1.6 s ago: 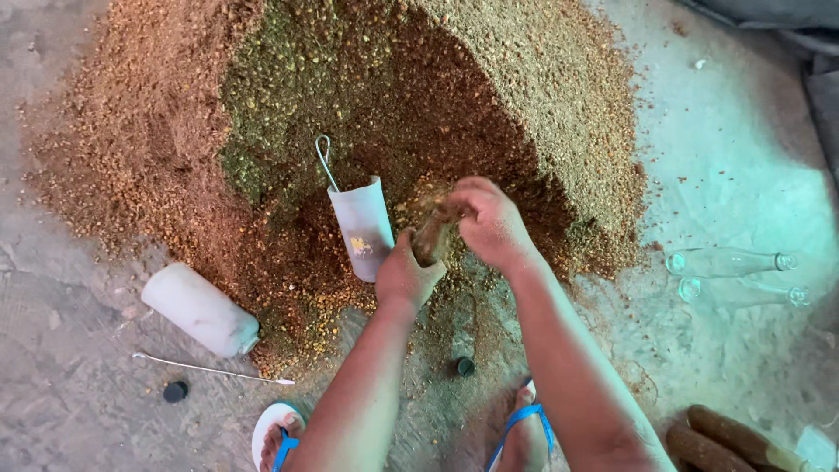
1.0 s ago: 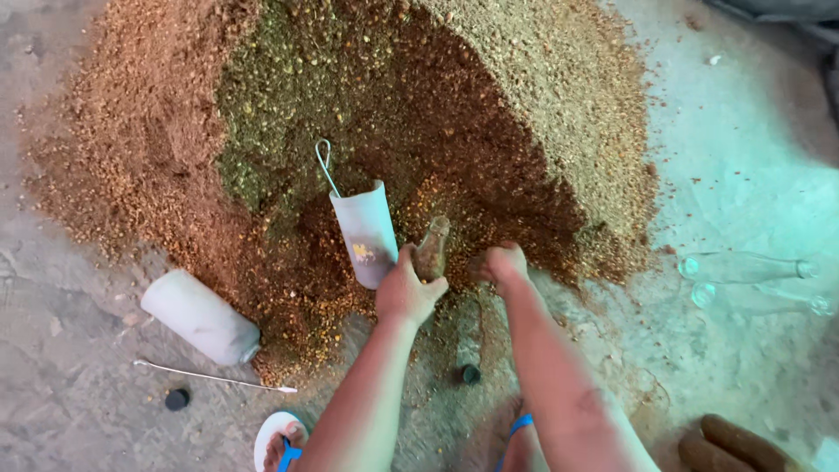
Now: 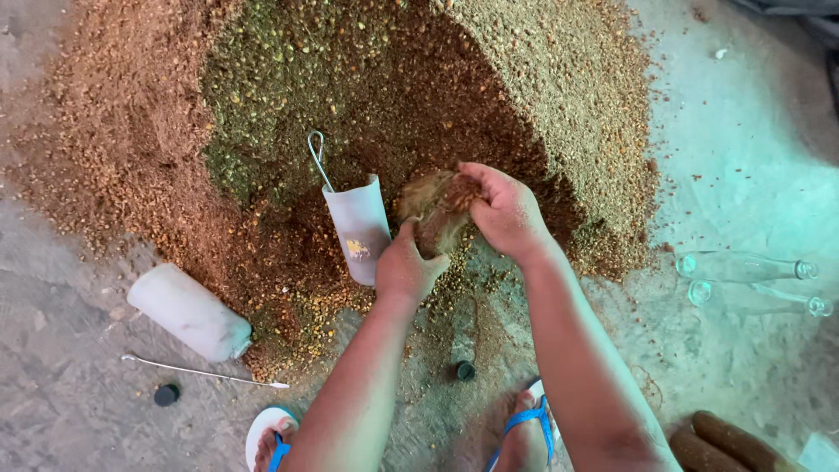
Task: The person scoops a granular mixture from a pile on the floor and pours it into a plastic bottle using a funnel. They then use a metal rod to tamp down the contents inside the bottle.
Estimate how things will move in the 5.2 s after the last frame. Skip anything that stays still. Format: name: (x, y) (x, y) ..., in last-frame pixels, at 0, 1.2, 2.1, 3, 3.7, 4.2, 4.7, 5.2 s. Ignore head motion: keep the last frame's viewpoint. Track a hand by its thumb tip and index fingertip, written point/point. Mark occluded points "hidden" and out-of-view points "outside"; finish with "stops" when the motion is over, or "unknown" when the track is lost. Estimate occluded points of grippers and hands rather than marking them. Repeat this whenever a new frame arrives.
glass bottle with brown granular mixture: (437, 231) (433, 233) (435, 240) (431, 242) (434, 258) (476, 316) (484, 365) (466, 390)
left hand: (446, 258)/(418, 223) (446, 268)/(413, 240) (449, 272)/(420, 238) (442, 267)/(412, 239) (447, 288)/(428, 259) (474, 348)/(472, 318) (464, 356)/(466, 332) (468, 366)/(459, 361)
right hand: (476, 201)/(457, 172) (467, 218)/(469, 203) (474, 220)/(447, 216) (472, 220)/(441, 185) (469, 249)/(452, 239) (453, 324)/(480, 285) (483, 380)/(501, 377) (465, 402)/(476, 380)

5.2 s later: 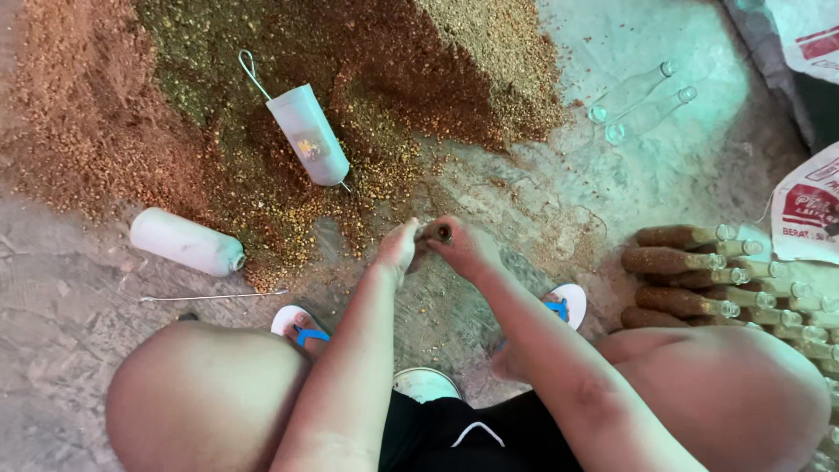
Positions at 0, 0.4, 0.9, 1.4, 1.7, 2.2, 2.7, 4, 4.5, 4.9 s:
glass bottle with brown granular mixture: (430, 240) (441, 235) (437, 235) (439, 236) (435, 245) (439, 238) (439, 240) (430, 240) (411, 192) (395, 189)
left hand: (426, 221)/(423, 229) (425, 209)/(433, 223) (417, 207)/(425, 221) (417, 209)/(427, 221) (417, 210)/(427, 224) (414, 204)/(421, 221) (417, 208)/(430, 219) (427, 225)/(426, 230) (434, 209)/(413, 188) (418, 203)/(401, 189)
right hand: (427, 241)/(434, 227) (439, 237)/(455, 221) (439, 233)/(451, 222) (441, 235)/(454, 225) (435, 245)/(445, 230) (441, 238)/(454, 221) (440, 237)/(448, 223) (435, 245)/(442, 226) (458, 165)/(416, 130) (415, 157)/(374, 142)

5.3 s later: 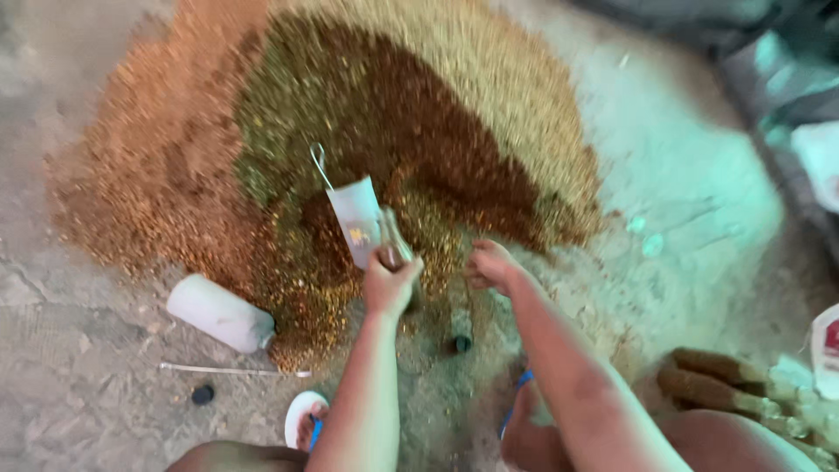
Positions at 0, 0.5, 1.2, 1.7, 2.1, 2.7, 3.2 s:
glass bottle with brown granular mixture: (396, 256) (400, 240) (412, 238) stops
left hand: (425, 262)/(396, 254) (420, 256)/(392, 245) (430, 250)/(404, 236) (430, 255)/(403, 241) (433, 254)/(404, 246) (430, 245)/(403, 233) (432, 251)/(403, 238)
right hand: (469, 259)/(473, 242) (432, 221)/(429, 203) (429, 199)/(415, 181) (453, 242)/(465, 234) (435, 208)/(421, 181) (433, 201)/(411, 191) (457, 215)/(453, 201)

